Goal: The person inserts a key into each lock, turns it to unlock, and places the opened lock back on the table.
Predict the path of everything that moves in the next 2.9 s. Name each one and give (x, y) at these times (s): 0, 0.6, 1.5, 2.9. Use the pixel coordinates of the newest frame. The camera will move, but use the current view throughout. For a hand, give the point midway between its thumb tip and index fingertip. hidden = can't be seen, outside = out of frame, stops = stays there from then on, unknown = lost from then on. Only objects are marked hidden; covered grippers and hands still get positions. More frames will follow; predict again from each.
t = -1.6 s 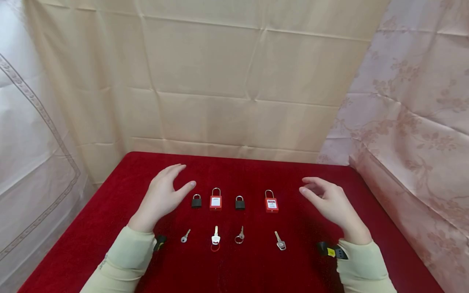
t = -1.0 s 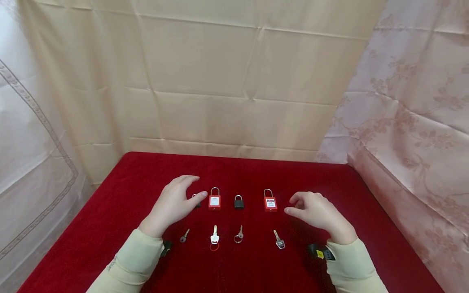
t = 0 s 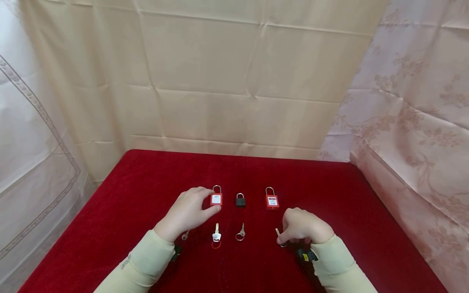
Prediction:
silver key with angular head: (280, 238) (280, 237) (280, 238) (284, 188)
left hand: (217, 201) (218, 204) (218, 205) (208, 191)
right hand: (283, 240) (283, 243) (281, 243) (283, 195)

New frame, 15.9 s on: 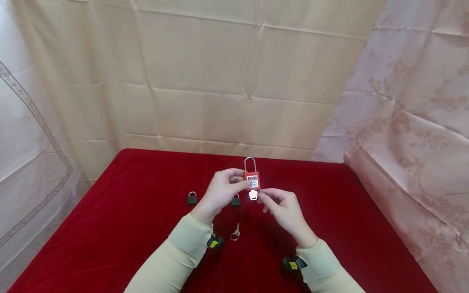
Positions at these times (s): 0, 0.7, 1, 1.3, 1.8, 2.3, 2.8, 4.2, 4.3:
right hand: (258, 195) (256, 197) (256, 197) (257, 197) (259, 198) (258, 201) (258, 201) (280, 181) (282, 178)

